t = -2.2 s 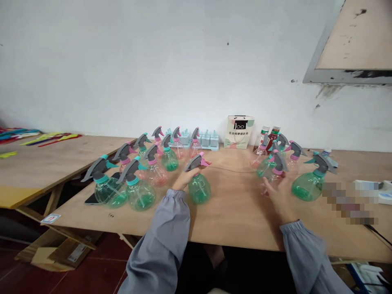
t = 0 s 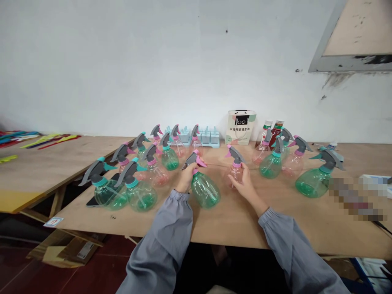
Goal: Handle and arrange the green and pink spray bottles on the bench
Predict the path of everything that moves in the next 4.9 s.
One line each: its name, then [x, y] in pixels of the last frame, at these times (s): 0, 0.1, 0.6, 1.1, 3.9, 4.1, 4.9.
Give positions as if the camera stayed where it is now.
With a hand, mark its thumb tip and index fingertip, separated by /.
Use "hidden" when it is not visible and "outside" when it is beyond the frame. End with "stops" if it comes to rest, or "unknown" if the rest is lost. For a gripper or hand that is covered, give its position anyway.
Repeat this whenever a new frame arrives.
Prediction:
green spray bottle with pink trigger: [203, 185] [201, 183] [194, 175] [190, 160] stops
pink spray bottle: [235, 172] [235, 172] [236, 173] [235, 173] [207, 193] [198, 185] [179, 171]
green spray bottle with teal trigger: [271, 163] [271, 163] [271, 163] [271, 163] [272, 162] [271, 162] [241, 170]
left hand: [199, 165]/[201, 163] [199, 164]/[201, 160] [203, 168]/[189, 153] [197, 159]/[186, 153] [192, 155]/[202, 163] [185, 153]/[194, 159] [183, 151]/[170, 144]
right hand: [229, 175]/[238, 162] [229, 175]/[238, 162] [229, 176]/[238, 162] [228, 176]/[237, 163] [262, 164]/[281, 158] [262, 165]/[281, 159] [238, 177]/[249, 164]

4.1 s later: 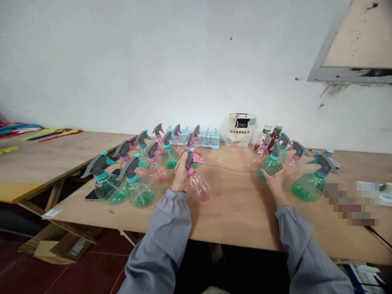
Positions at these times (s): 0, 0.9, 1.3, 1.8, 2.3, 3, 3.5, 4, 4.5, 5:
pink spray bottle: [197, 183] [178, 169] stops
green spray bottle with teal trigger: [269, 165] [240, 171] [237, 172] [218, 184] [208, 186] [214, 195] [212, 195] [213, 194] [210, 196] [165, 189]
pink spray bottle: [259, 155] [259, 155] [259, 155] [259, 155] [256, 156] [245, 178] stops
left hand: [187, 151]/[195, 158] [184, 149]/[172, 142] [199, 166]/[177, 151] [224, 168]/[219, 156] [210, 166]/[214, 159] [212, 172]/[218, 168] [209, 172]/[212, 170] [209, 171]/[211, 169] [211, 172]/[215, 172] [171, 169]/[168, 173]
right hand: [260, 167]/[279, 162] [236, 178]/[247, 166] [233, 180]/[244, 166] [253, 160]/[258, 155] [249, 156]/[260, 149] [237, 182]/[244, 169] stops

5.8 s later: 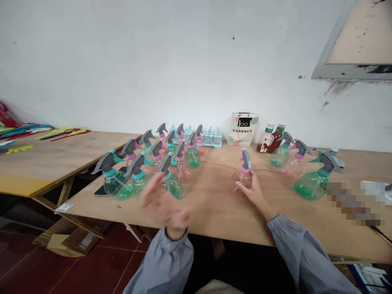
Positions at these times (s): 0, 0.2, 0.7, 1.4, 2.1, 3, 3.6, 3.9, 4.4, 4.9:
pink spray bottle: [244, 177] [238, 178] [226, 189] [216, 188] [215, 190] [218, 191] [215, 183] [214, 180] [213, 174] [217, 146]
green spray bottle with teal trigger: [313, 182] [313, 182] [313, 182] [293, 180] [243, 178] stops
left hand: [198, 185]/[179, 163] [246, 182]/[225, 157] [234, 171]/[234, 169] [217, 169]/[219, 166] [211, 172]/[212, 169] [213, 173]/[214, 173] [214, 167]/[217, 166] [217, 166]/[218, 162] [216, 181]/[208, 166] [222, 152]/[214, 143]
right hand: [237, 182]/[245, 170] [231, 189]/[237, 173] [266, 185]/[291, 168] [286, 183]/[306, 175] [244, 188]/[255, 173] stops

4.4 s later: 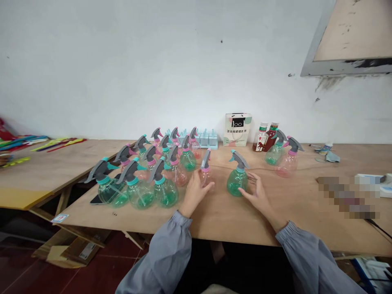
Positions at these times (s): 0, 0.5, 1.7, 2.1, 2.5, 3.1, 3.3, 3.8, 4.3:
pink spray bottle: [204, 176] [211, 147] stops
green spray bottle with teal trigger: [238, 179] [237, 178] [214, 193] [212, 199] [211, 200] [214, 198] [213, 196] [212, 172] [213, 161]
pink spray bottle: [287, 162] [287, 162] [287, 162] [287, 162] [287, 162] [285, 161] [267, 166] [243, 174] [241, 177]
left hand: [212, 182]/[203, 167] [218, 152]/[209, 144] [209, 170]/[211, 167] [209, 176]/[214, 170] [211, 177]/[220, 170] [209, 175]/[212, 171] [211, 175]/[214, 169] [211, 156]/[213, 153] [221, 146]/[215, 141]
right hand: [239, 187]/[248, 173] [239, 188]/[247, 174] [237, 189]/[252, 173] [240, 186]/[251, 173] [256, 178]/[266, 169] [274, 164]/[293, 162] [258, 170]/[275, 163] [237, 185]/[251, 171] [234, 188]/[246, 174]

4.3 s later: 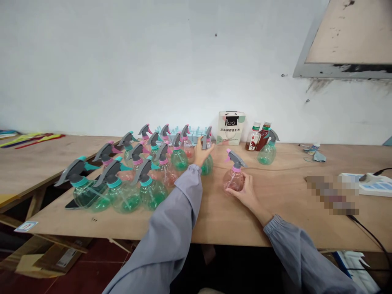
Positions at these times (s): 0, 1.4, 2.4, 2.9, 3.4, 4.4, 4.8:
pink spray bottle: [234, 177] [205, 190] [207, 188] [204, 199] hidden [198, 179] [199, 180]
green spray bottle with teal trigger: [267, 151] [267, 153] [241, 176] [241, 177] [240, 178] stops
left hand: [214, 146]/[208, 139] [211, 167]/[213, 167] [204, 165]/[204, 166] [204, 171]/[204, 170] unknown
right hand: [226, 189]/[238, 174] [261, 150]/[274, 148] [235, 180]/[246, 171] [234, 181]/[246, 171] [235, 181]/[245, 171] [238, 173]/[246, 159] [233, 165]/[228, 156]

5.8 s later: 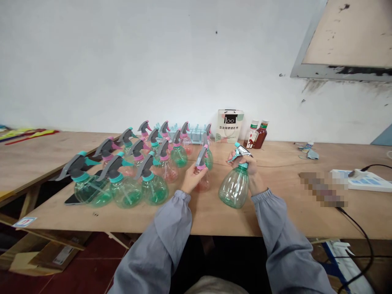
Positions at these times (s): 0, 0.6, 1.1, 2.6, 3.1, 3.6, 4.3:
pink spray bottle: [202, 176] [202, 176] [202, 176] [205, 174] [206, 174] [211, 177] [226, 177]
green spray bottle with teal trigger: [236, 183] [229, 182] [227, 181] [270, 155] [268, 152] [265, 148] [265, 148]
left hand: [208, 169]/[205, 166] [207, 169]/[205, 168] [207, 169]/[205, 168] [211, 184]/[199, 168] [214, 185]/[201, 168] [220, 191]/[208, 170] [214, 160]/[203, 149]
right hand: [239, 161]/[235, 158] [236, 163]/[231, 156] [237, 164]/[234, 156] [262, 161]/[276, 159] unknown

